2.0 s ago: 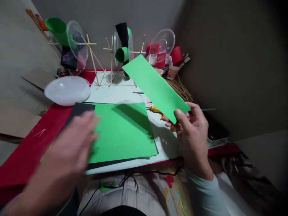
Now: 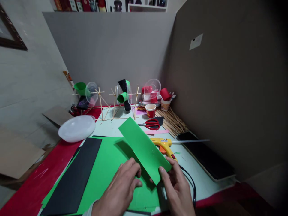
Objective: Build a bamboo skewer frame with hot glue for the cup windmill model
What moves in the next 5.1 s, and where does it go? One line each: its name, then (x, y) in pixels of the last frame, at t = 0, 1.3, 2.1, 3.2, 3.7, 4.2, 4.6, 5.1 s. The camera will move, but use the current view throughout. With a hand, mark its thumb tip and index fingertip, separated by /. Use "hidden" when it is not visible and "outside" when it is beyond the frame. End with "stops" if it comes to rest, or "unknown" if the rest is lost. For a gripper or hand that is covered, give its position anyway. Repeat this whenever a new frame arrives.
green paper strip: (144, 149) (143, 151) (149, 147) stops
left hand: (136, 179)/(141, 179) (140, 181)/(146, 177) (136, 188)/(139, 180) unknown
right hand: (160, 166)/(161, 159) (156, 169)/(158, 161) (158, 166)/(161, 153) (134, 174)/(129, 174) (122, 179)/(124, 181) (120, 175)/(124, 176) (128, 182)/(130, 179) (134, 178)/(128, 179)

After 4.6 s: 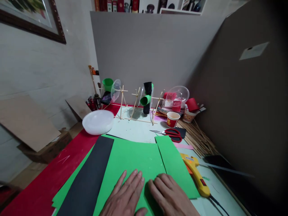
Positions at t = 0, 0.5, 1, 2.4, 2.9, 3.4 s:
left hand: (146, 206)/(146, 181) (144, 205)/(145, 180) (142, 208)/(145, 181) (134, 201)/(147, 189) unknown
right hand: (151, 201)/(149, 194) (157, 197)/(149, 195) unknown

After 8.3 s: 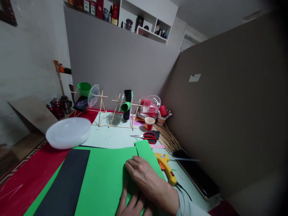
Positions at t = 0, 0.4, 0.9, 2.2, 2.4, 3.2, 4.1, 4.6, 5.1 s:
left hand: (148, 211)/(157, 200) (150, 210)/(153, 200) outside/(156, 202) outside/(155, 205) outside/(157, 202) outside (126, 185)/(125, 171) (127, 186)/(130, 168) unknown
right hand: (129, 174)/(129, 174) (127, 165)/(129, 167) (126, 163)/(125, 165) (133, 160)/(128, 161) (133, 162)/(127, 164) (131, 163)/(129, 165) (126, 171)/(123, 169) (138, 162)/(135, 163) unknown

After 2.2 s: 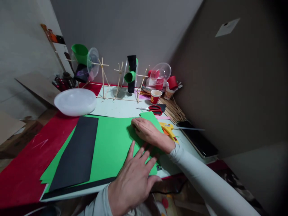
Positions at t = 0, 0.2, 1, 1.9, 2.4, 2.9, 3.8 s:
green paper strip: (153, 123) (153, 123) (153, 123) (153, 123) (153, 123) (153, 123) (177, 108)
left hand: (160, 178)/(158, 158) (160, 177)/(159, 156) (157, 180)/(163, 169) (133, 145)/(132, 135) (133, 145)/(136, 133) unknown
right hand: (138, 127)/(133, 128) (138, 129)/(133, 130) (136, 129)/(135, 131) (132, 135)/(129, 134) (143, 127)/(140, 128) unknown

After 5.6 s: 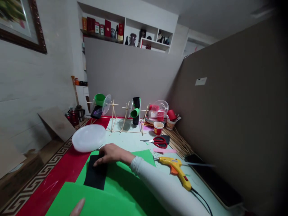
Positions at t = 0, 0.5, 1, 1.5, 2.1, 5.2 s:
green paper strip: hidden hidden (106, 160) (113, 162) (136, 128) (127, 164)
black paper strip: (97, 173) (121, 150) (137, 135) (123, 146) stops
right hand: (92, 170)/(101, 160) (137, 139)/(138, 137) (149, 137)/(153, 136) (146, 139)/(146, 131) (144, 140)/(144, 142) (149, 185)/(144, 180)

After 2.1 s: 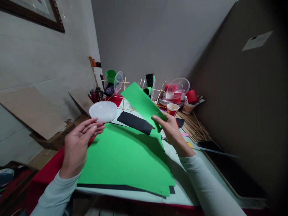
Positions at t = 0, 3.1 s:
green paper strip: (144, 106) (128, 133)
left hand: (100, 126)/(100, 120) (112, 148)/(138, 135)
right hand: (151, 117)/(152, 120) (146, 153)/(142, 148)

